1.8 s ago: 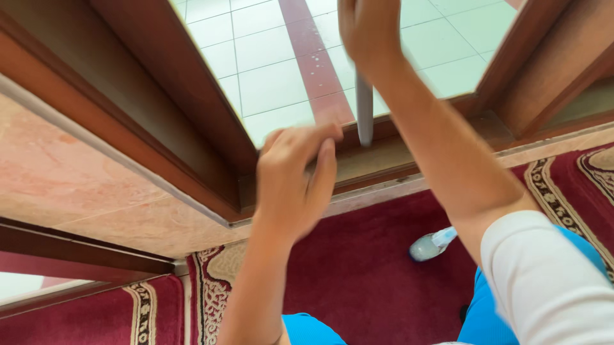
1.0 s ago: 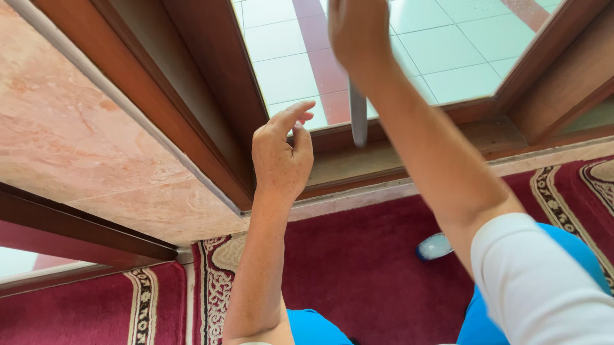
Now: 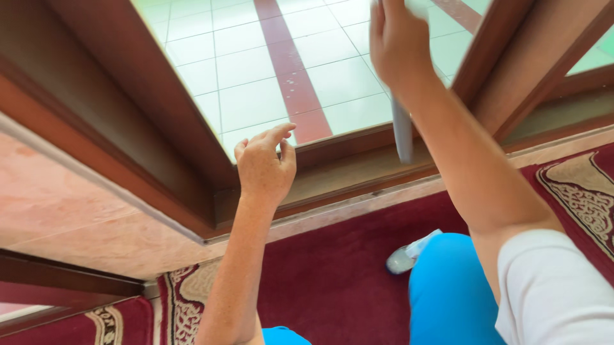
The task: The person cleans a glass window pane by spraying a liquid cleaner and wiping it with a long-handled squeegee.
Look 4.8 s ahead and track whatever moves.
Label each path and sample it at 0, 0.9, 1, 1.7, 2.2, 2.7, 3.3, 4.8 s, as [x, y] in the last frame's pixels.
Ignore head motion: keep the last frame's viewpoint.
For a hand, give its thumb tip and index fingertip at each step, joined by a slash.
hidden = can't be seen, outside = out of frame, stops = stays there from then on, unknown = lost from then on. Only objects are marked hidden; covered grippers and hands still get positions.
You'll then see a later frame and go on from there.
red squeegee with long grey handle: [401, 123] [410, 32] [411, 79] [421, 136] [410, 26] [405, 76] [364, 103] [316, 85]
left hand: [284, 142]/[293, 125] [294, 132]/[304, 117] [294, 130]/[304, 116] [292, 126]/[303, 112] [289, 132]/[299, 117] [279, 131]/[288, 117] [266, 124]/[276, 108] [236, 122]/[247, 112]
right hand: [374, 30]/outside [406, 74]/[418, 33] [411, 127]/[420, 97] [414, 53]/[428, 13] [404, 66]/[415, 25] [407, 125]/[414, 94] [352, 33]/[357, 20] [314, 109]/[317, 88]

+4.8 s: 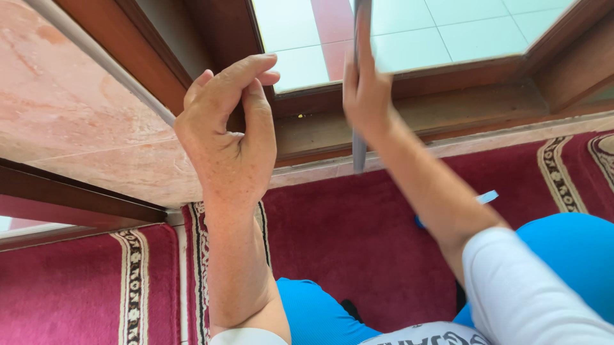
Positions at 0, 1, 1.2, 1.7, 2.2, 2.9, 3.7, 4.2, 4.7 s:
red squeegee with long grey handle: [360, 24] [368, 22] [375, 73] [401, 10] [389, 11] [504, 80] [401, 74] [264, 74] [268, 118]
left hand: [252, 80]/[271, 66] [268, 85]/[287, 65] [268, 81]/[287, 67] [274, 87]/[294, 70] [278, 86]/[301, 67] [288, 93]/[304, 69] [391, 177]/[351, 120] [302, 186]/[269, 145] [318, 243]/[290, 211]
right hand: [350, 59]/[362, 29] [361, 31]/outside [360, 129]/[375, 104] [386, 60]/[409, 24] [368, 88]/[389, 53] outside [413, 3]/outside [372, 197]/[364, 196] [423, 173]/[407, 152]

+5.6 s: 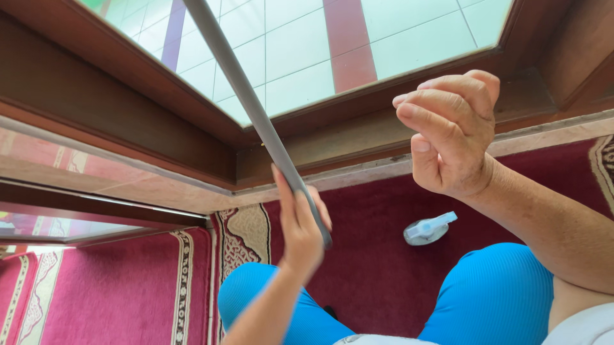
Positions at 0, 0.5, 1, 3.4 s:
red squeegee with long grey handle: [238, 81] [250, 78] [231, 32] hidden
left hand: [302, 193]/[273, 164] [311, 198]/[283, 169] [272, 99]/[234, 64] [392, 223]/[401, 189]
right hand: [412, 132]/[396, 110] [404, 141]/[389, 127] [411, 140]/[391, 123] unknown

